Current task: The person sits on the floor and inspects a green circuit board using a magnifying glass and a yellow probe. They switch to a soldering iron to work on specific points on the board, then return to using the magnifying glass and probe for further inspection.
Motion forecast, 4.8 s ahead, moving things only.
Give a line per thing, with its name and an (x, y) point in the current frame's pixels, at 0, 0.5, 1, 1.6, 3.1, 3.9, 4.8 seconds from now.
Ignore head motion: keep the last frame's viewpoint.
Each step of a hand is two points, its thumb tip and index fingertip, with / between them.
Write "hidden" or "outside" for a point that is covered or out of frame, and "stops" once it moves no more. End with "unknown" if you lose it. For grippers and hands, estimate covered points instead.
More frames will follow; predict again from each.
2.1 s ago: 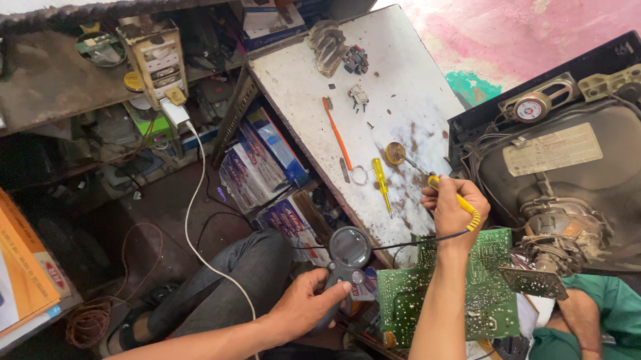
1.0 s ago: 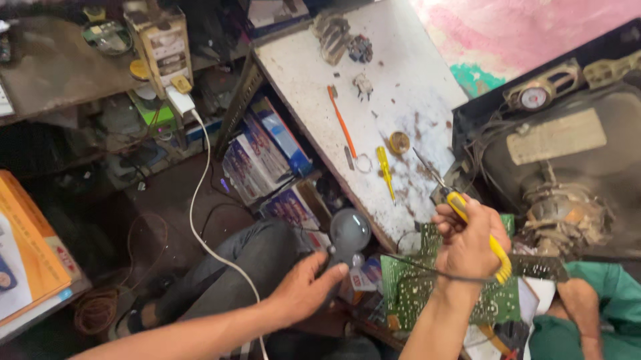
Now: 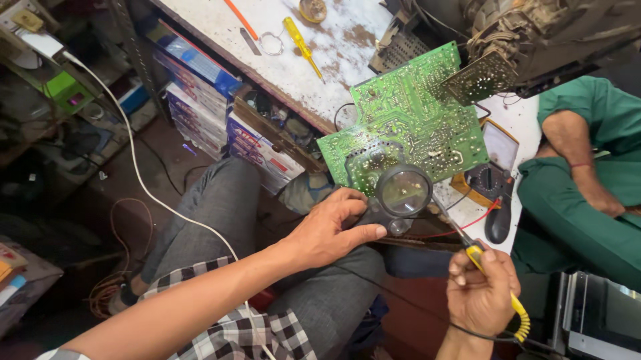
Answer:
yellow-handled soldering iron: (475, 254) (455, 231) (456, 227) (466, 217) stops
right hand: (493, 256)/(481, 253) (469, 229)/(458, 227) (470, 225)/(459, 223) (481, 213)/(472, 216) (482, 212)/(473, 216) (483, 208)/(474, 210) (484, 212)/(473, 216)

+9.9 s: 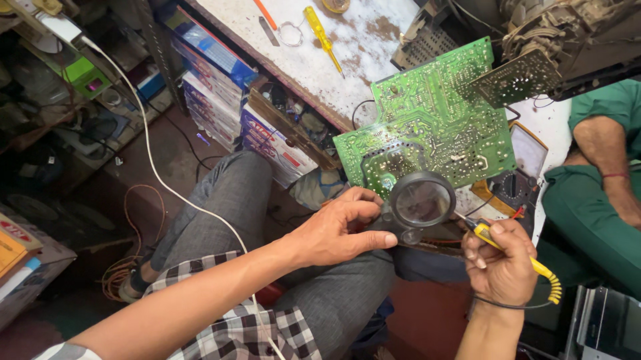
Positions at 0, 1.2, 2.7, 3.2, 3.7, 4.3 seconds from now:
black magnifying glass: (409, 208) (405, 206) (248, 152) (244, 149) (244, 150) (272, 152)
yellow-handled soldering iron: (483, 232) (477, 259) (346, 70) (347, 70) (345, 71) (375, 94)
left hand: (390, 244)/(375, 228) (389, 245)/(376, 226) (257, 167)/(253, 192) (254, 165)/(249, 192) (253, 166)/(251, 190) (277, 178)/(268, 191)
right hand: (503, 232)/(492, 234) (498, 268)/(480, 266) (346, 68)/(349, 61) (347, 69)/(349, 63) (346, 70)/(348, 64) (384, 94)/(383, 89)

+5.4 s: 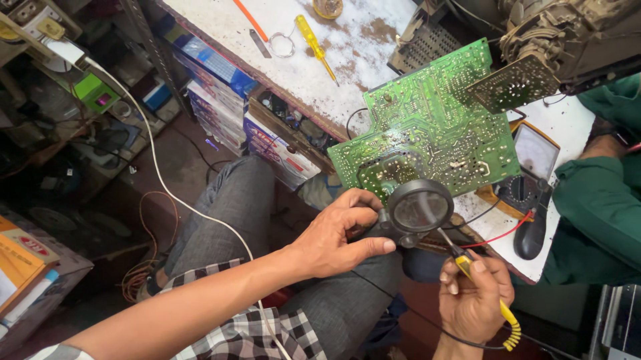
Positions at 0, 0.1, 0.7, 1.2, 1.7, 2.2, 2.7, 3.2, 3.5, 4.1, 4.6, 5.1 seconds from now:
yellow-handled soldering iron: (464, 263) (461, 261) (459, 261) (456, 260) (457, 260) (461, 256) (483, 240) (487, 236) (489, 235) stops
right hand: (481, 266)/(472, 265) (479, 264)/(470, 261) (477, 263)/(469, 261) (472, 263)/(467, 258) (472, 263)/(467, 257) (478, 258)/(472, 254) (501, 237)/(492, 236) (507, 234)/(498, 236) (508, 233)/(501, 234) stops

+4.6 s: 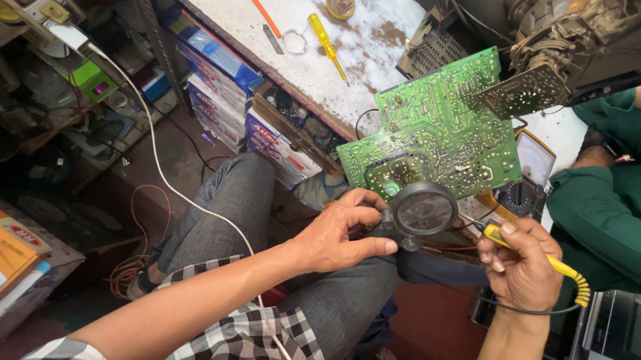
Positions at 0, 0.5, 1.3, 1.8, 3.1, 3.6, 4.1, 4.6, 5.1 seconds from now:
yellow-handled soldering iron: (494, 233) (494, 233) (503, 251) (466, 256) (470, 254) (474, 252) (485, 245) (487, 246) (478, 252)
right hand: (512, 230)/(504, 236) (512, 229)/(505, 237) (521, 252)/(508, 260) (483, 258)/(477, 261) (487, 255)/(480, 259) (492, 253)/(485, 257) (502, 245)/(492, 245) (504, 246)/(496, 255) (492, 252)/(486, 249)

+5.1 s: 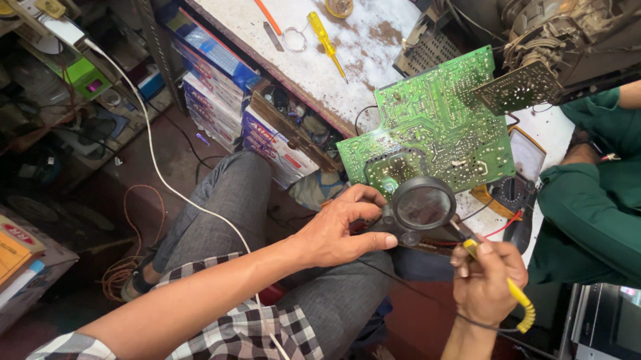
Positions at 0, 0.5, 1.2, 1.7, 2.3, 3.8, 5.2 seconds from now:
black magnifying glass: (411, 211) (411, 211) (412, 212) (412, 212) (412, 211) (171, 121) (285, 85)
yellow-handled soldering iron: (472, 247) (465, 260) (459, 257) (452, 258) (449, 260) (242, 25) outside
yellow tester screwdriver probe: (327, 44) (327, 44) (327, 44) (327, 44) (327, 44) (327, 44) (391, 117)
left hand: (390, 245)/(374, 228) (391, 244)/(374, 229) (391, 245)/(373, 232) (392, 245)/(373, 231) (392, 245)/(373, 230) (194, 146)/(200, 157) (317, 149)/(304, 113)
right hand: (485, 248)/(480, 245) (477, 263)/(474, 259) (472, 261)/(468, 256) (464, 261)/(460, 259) (462, 263)/(461, 259) (272, 52)/(279, 26) (387, 123)/(379, 113)

